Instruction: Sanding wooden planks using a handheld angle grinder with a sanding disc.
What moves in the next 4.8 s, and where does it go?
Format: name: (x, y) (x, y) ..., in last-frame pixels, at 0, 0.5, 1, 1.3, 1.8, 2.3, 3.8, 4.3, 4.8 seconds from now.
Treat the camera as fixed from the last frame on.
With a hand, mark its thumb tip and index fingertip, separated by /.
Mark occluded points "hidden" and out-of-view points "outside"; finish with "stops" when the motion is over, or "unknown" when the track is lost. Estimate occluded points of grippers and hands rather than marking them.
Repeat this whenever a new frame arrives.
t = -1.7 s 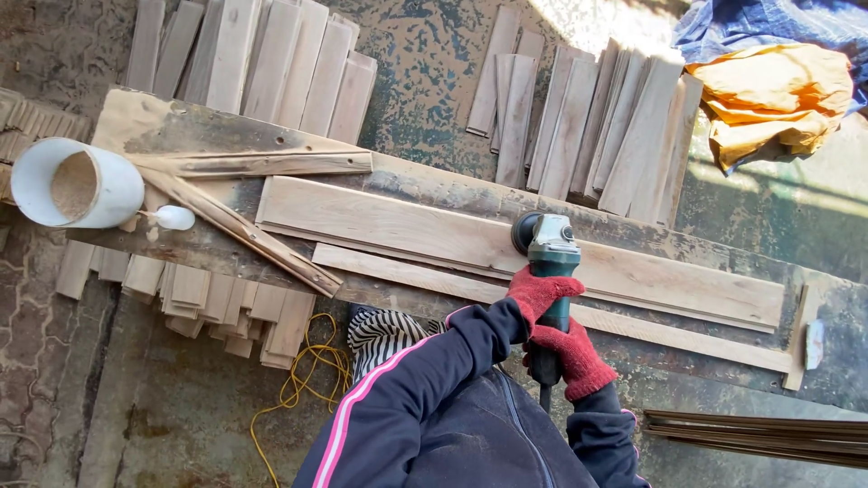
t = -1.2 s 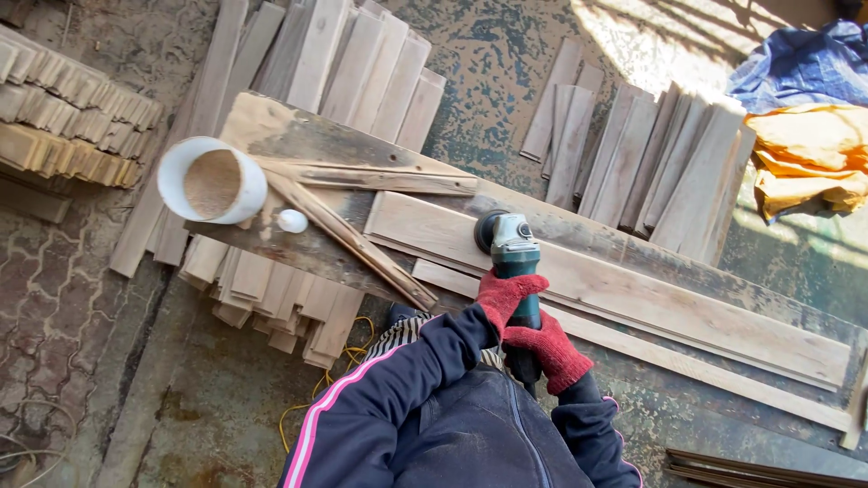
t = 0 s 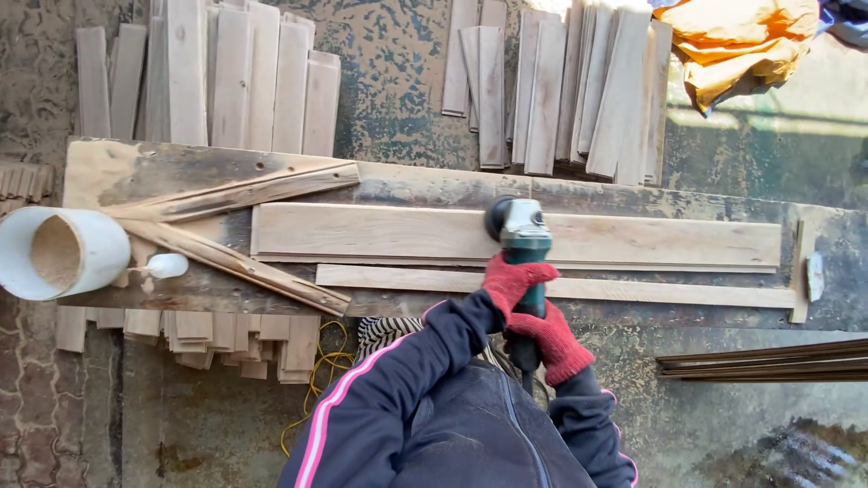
teal angle grinder with sanding disc: (523, 268) (506, 258) (319, 241) (309, 246) (528, 258) (503, 260) (420, 272) (398, 267) (538, 265)
left hand: (549, 272)/(531, 256) (533, 262)/(511, 247) (347, 225)/(336, 224) (338, 230)/(329, 231) (546, 253)/(537, 245) (526, 269)/(515, 255) (443, 269)/(433, 262) (419, 258)/(408, 253) (563, 269)/(537, 254)
right hand: (498, 323)/(512, 312) (476, 321)/(492, 308) (306, 306)/(324, 284) (288, 316)/(311, 288) (505, 315)/(515, 305) (497, 318)/(496, 309) (406, 339)/(422, 313) (394, 334)/(407, 306) (520, 322)/(530, 311)

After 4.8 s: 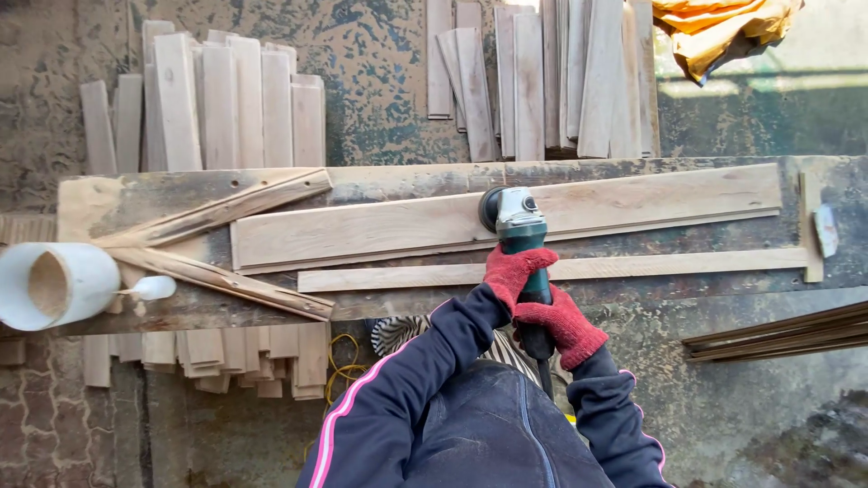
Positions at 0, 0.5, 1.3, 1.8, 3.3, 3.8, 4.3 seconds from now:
teal angle grinder with sanding disc: (523, 253) (461, 267) (458, 258) (337, 268) (757, 417) (769, 392) (795, 352)
long wide wooden plank: (506, 217) (506, 217) (506, 217) (506, 217) (471, 184) (561, 50) (473, 25)
left hand: (549, 255)/(525, 243) (485, 265)/(470, 260) (483, 256)/(466, 245) (358, 253)/(359, 256) (548, 210)/(522, 169) (653, 27)/(635, 4) outside
right hand: (507, 313)/(519, 301) (459, 333)/(467, 304) (447, 319)/(464, 303) (339, 325)/(354, 296) (716, 437)/(705, 395) (735, 417)/(719, 373) (770, 386)/(748, 343)

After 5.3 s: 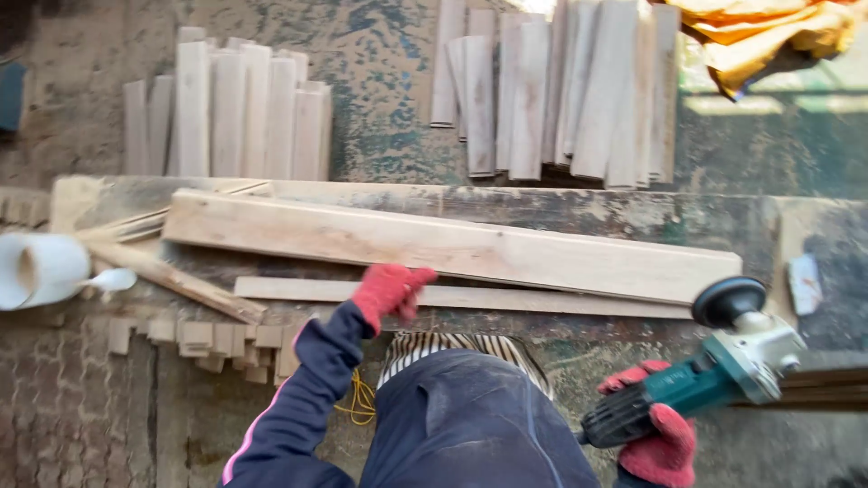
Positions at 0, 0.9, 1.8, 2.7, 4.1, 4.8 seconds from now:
teal angle grinder with sanding disc: (698, 384) (687, 421) (437, 310) (381, 285) (326, 278) (272, 270)
left hand: (431, 274)/(416, 296) (455, 251)/(420, 216) (426, 341)/(443, 312) (381, 322)/(392, 299) (340, 277)/(371, 280) (295, 270)/(309, 267)
right hand: (660, 416)/(648, 366) (634, 447)/(640, 398) (436, 367)/(450, 324) (371, 351)/(381, 334) (267, 347)/(294, 323) (243, 330)/(269, 310)

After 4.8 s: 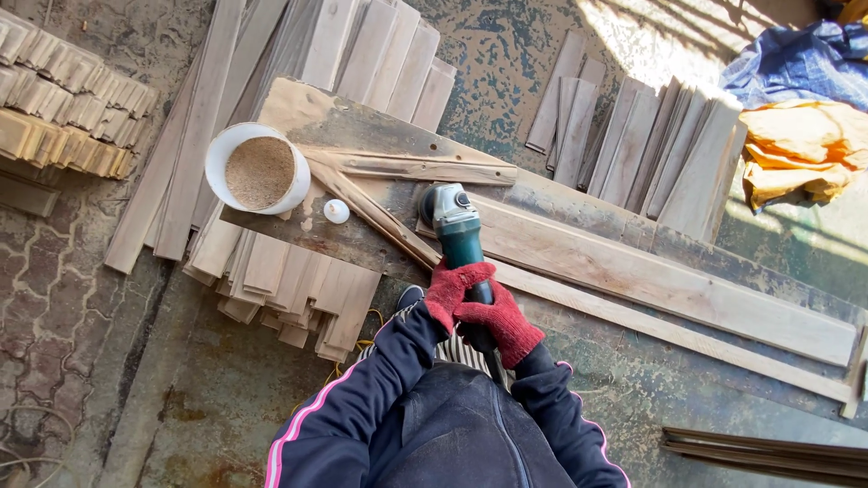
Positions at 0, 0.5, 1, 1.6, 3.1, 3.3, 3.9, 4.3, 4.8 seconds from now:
teal angle grinder with sanding disc: (464, 251) (557, 282) (573, 286) (458, 245) (581, 286) (554, 278) (549, 271) (482, 268) (510, 275)
left hand: (483, 256)/(473, 254) (575, 330)/(562, 291) (592, 304)/(568, 288) (485, 249)/(469, 244) (595, 308)/(576, 293) (528, 341)/(555, 288) (573, 296)/(551, 281) (462, 339)/(495, 286) (517, 279)/(522, 297)
right hand: (455, 315)/(467, 295) (533, 339)/(545, 320) (553, 348)/(563, 329) (449, 308)/(462, 287) (555, 341)/(566, 327) (536, 338)/(547, 320) (524, 331)/(536, 319) (475, 332)/(487, 316) (489, 341)/(503, 324)

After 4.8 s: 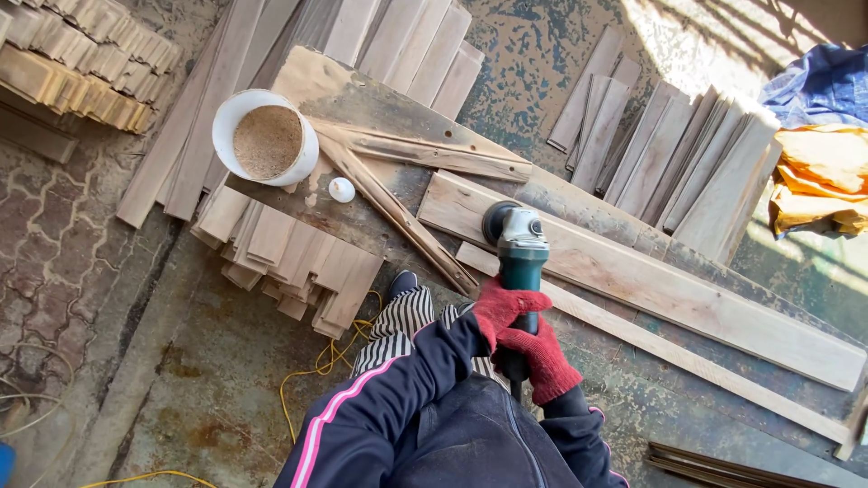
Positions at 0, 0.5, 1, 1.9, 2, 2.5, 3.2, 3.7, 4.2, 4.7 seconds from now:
teal angle grinder with sanding disc: (519, 274) (459, 251) (465, 250) (462, 235) (472, 230) (586, 280) (455, 233) (520, 257) (550, 266) (521, 256)
left hand: (526, 279)/(528, 298) (432, 256)/(473, 268) (491, 269)/(481, 260) (489, 244)/(479, 242) (452, 293)/(487, 240) (602, 313)/(580, 290) (480, 246)/(461, 236) (544, 268)/(527, 257) (572, 276)/(557, 266) (549, 267)/(533, 261)
right hand: (490, 338)/(505, 323) (450, 314)/(464, 301) (456, 311)/(468, 299) (455, 298)/(466, 286) (460, 293)/(473, 282) (538, 324)/(548, 318) (445, 296)/(457, 282) (503, 316)/(511, 311) (524, 318)/(533, 315) (510, 306)/(517, 306)

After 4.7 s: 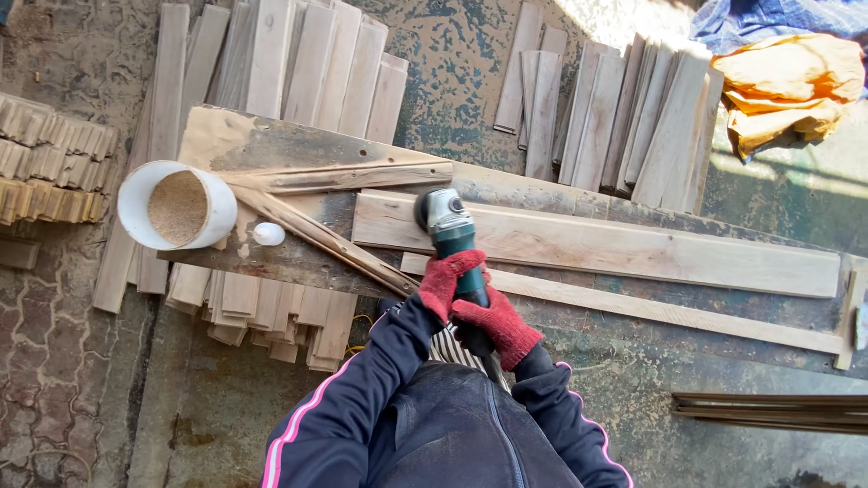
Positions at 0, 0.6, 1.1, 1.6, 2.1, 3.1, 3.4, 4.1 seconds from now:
teal angle grinder with sanding disc: (457, 252) (561, 278) (450, 257) (450, 263) (389, 256) (547, 265) (472, 248) (378, 246)
left hand: (487, 256)/(475, 253) (585, 286)/(564, 276) (475, 262)/(465, 258) (473, 267)/(461, 260) (421, 243)/(409, 251) (568, 272)/(549, 262) (499, 251)/(483, 243) (409, 234)/(399, 235)
right hand: (451, 306)/(463, 302) (528, 325)/(537, 317) (437, 320)/(452, 310) (434, 328)/(450, 318) (390, 317)/(406, 302) (518, 320)/(526, 311) (454, 310)/(467, 301) (375, 310)/(393, 297)

